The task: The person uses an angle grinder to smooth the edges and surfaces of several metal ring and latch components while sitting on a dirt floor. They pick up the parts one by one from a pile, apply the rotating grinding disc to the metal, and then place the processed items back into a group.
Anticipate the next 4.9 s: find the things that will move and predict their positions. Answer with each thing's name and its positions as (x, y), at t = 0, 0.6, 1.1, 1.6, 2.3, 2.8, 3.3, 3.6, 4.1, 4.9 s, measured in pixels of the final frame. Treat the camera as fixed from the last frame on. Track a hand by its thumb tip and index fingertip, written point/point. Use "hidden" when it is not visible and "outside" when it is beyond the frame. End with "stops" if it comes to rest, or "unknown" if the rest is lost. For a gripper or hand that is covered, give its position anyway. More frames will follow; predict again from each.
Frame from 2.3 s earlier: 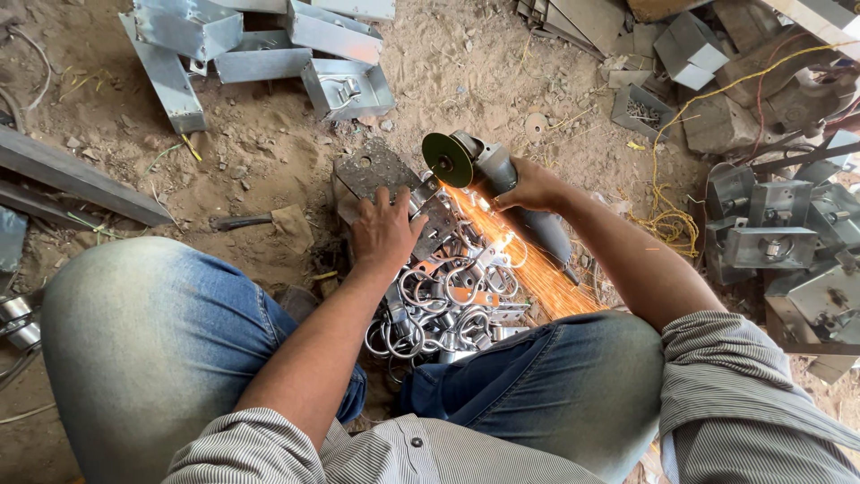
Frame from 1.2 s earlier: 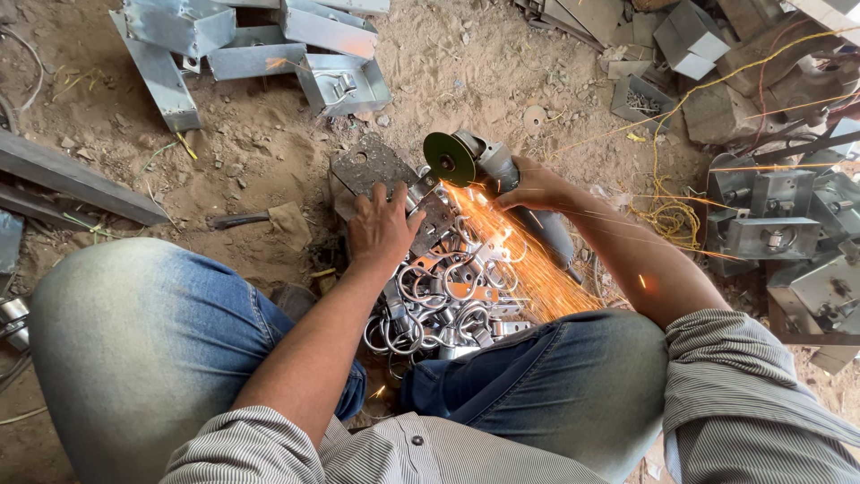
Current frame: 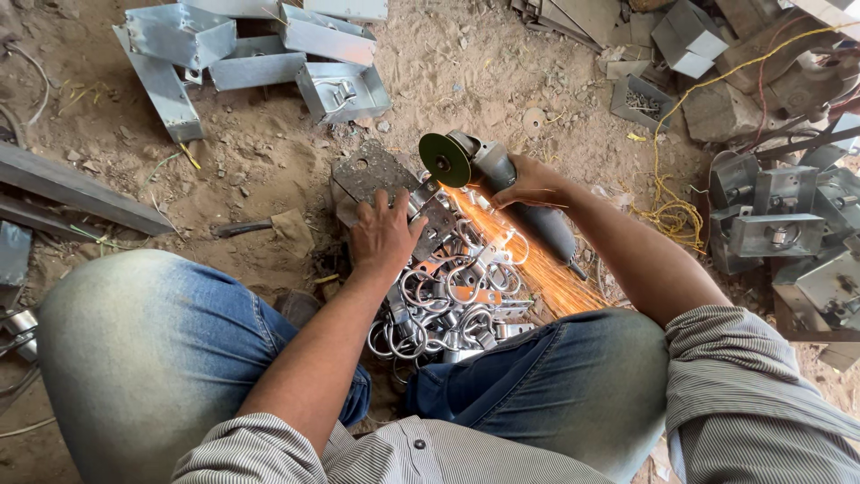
angle grinder with green disc: (500, 183) (515, 199) (499, 184) (519, 205) (508, 192) (510, 192) (507, 187) (511, 188) (512, 191) (511, 197)
left hand: (426, 222)/(400, 194) (425, 222)/(401, 194) (424, 223)/(400, 195) (424, 225)/(402, 193) (420, 210)/(401, 208) (419, 210)/(402, 212) (422, 212)/(405, 211) (416, 209)/(402, 207) (414, 221)/(403, 191) (408, 226)/(391, 190)
right hand: (497, 207)/(503, 171) (511, 222)/(517, 188) (497, 209)/(506, 170) (517, 229)/(518, 197) (503, 214)/(508, 181) (504, 214)/(513, 180) (503, 212)/(510, 179) (506, 215)/(514, 183) (507, 217)/(512, 182) (508, 222)/(511, 188)

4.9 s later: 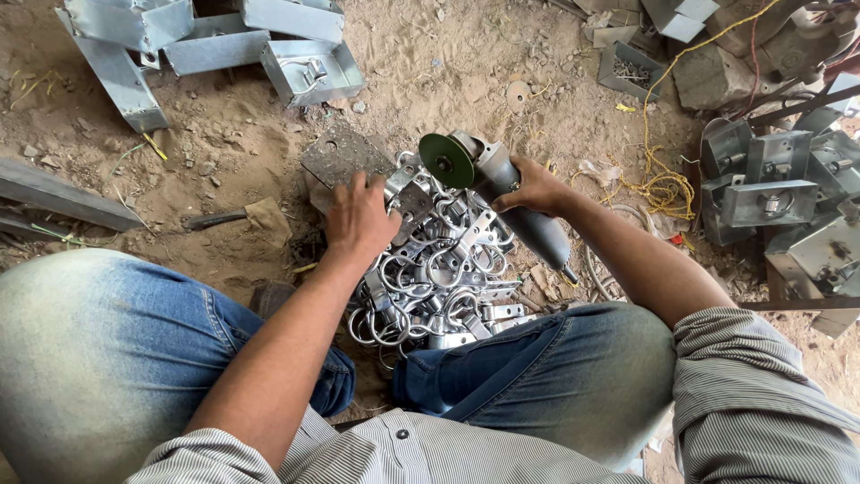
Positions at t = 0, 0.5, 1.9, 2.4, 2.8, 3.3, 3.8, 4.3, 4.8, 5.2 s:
angle grinder with green disc: (500, 184) (495, 180) (498, 190) (492, 182) (487, 178) (479, 171) (498, 184) (482, 173) stops
right hand: (497, 210)/(500, 174) (493, 207)/(498, 173) (494, 211)/(497, 172) (487, 205)/(491, 171) (484, 203)/(488, 167) (476, 198)/(481, 160) (493, 210)/(496, 175) (482, 197)/(482, 163) (485, 200)/(488, 164) (483, 197)/(489, 160)

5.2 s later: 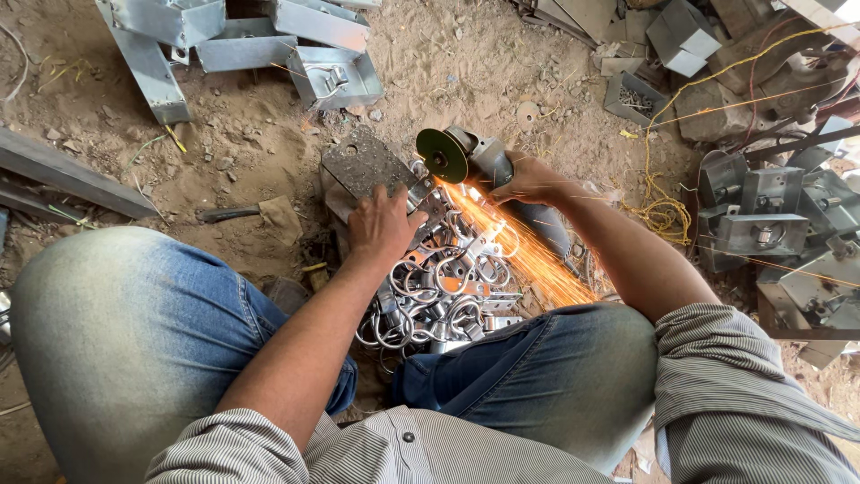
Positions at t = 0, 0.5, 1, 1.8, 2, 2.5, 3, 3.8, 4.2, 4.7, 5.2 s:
angle grinder with green disc: (496, 179) (501, 183) (506, 185) (494, 177) (496, 178) (507, 187) (511, 184) (613, 161) (590, 153) (592, 163) (600, 189)
steel ring latch: (418, 194) (417, 193) (417, 193) (417, 191) (417, 192) (418, 191) (422, 189) (379, 114) (117, 205) (46, 316) hidden
left hand: (425, 218)/(399, 184) (425, 217)/(400, 184) (424, 217)/(399, 184) (423, 216)/(397, 183) (423, 217)/(398, 184) (424, 215)/(399, 183) (426, 214)/(402, 181) (368, 180)/(351, 133) (150, 245)/(120, 227) (82, 323)/outside (311, 226)/(296, 201)
right hand: (495, 200)/(503, 165) (500, 205)/(504, 168) (503, 209)/(511, 169) (494, 199)/(500, 165) (494, 200)/(505, 160) (501, 209)/(506, 174) (508, 212)/(513, 178) (595, 178)/(606, 164) (579, 168)/(586, 151) (581, 184)/(588, 164) (584, 201)/(601, 183)

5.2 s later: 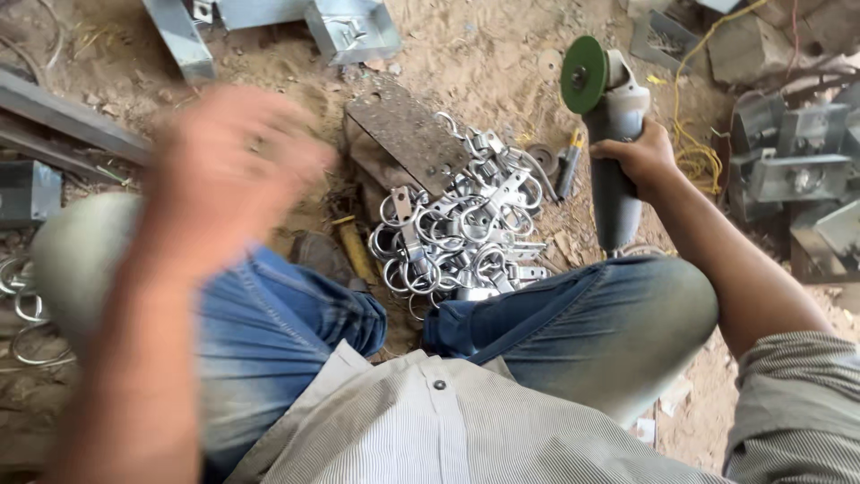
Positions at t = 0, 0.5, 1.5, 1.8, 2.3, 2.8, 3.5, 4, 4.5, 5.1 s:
angle grinder with green disc: (611, 137) (608, 135) (607, 131) (606, 130) (603, 129) (591, 134) (512, 137) stops
steel ring latch: hidden hidden (393, 181) (389, 176) (431, 170) (420, 122) (416, 129) stops
left hand: (308, 179)/(292, 155) (399, 231)/(384, 212) (369, 172)/(367, 173) (370, 160)/(367, 163) (376, 142)/(392, 156) (400, 136)/(376, 117) (413, 162)/(396, 133) (418, 163)/(398, 135) stops
right hand: (594, 150)/(613, 130) (590, 149)/(613, 124) (588, 149)/(611, 120) (587, 148)/(607, 121) (586, 147)/(607, 119) (577, 154)/(601, 125) (509, 162)/(513, 130) stops

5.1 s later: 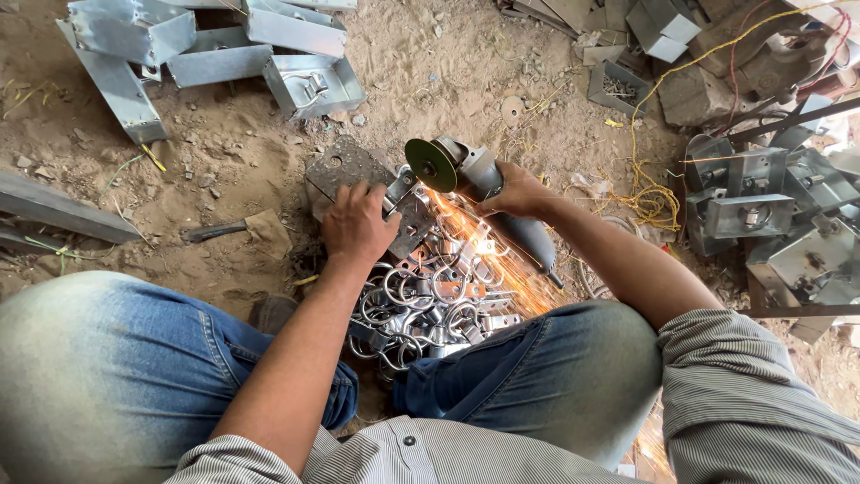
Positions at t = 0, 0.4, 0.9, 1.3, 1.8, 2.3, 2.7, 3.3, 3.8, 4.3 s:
right hand: (482, 213)/(490, 179) (485, 213)/(486, 175) (480, 207)/(483, 170) (484, 210)/(490, 174) (484, 203)/(489, 167) (477, 197)/(486, 159) (479, 199)/(489, 155) (481, 206)/(488, 168) (488, 208)/(497, 170) (492, 211)/(495, 173)

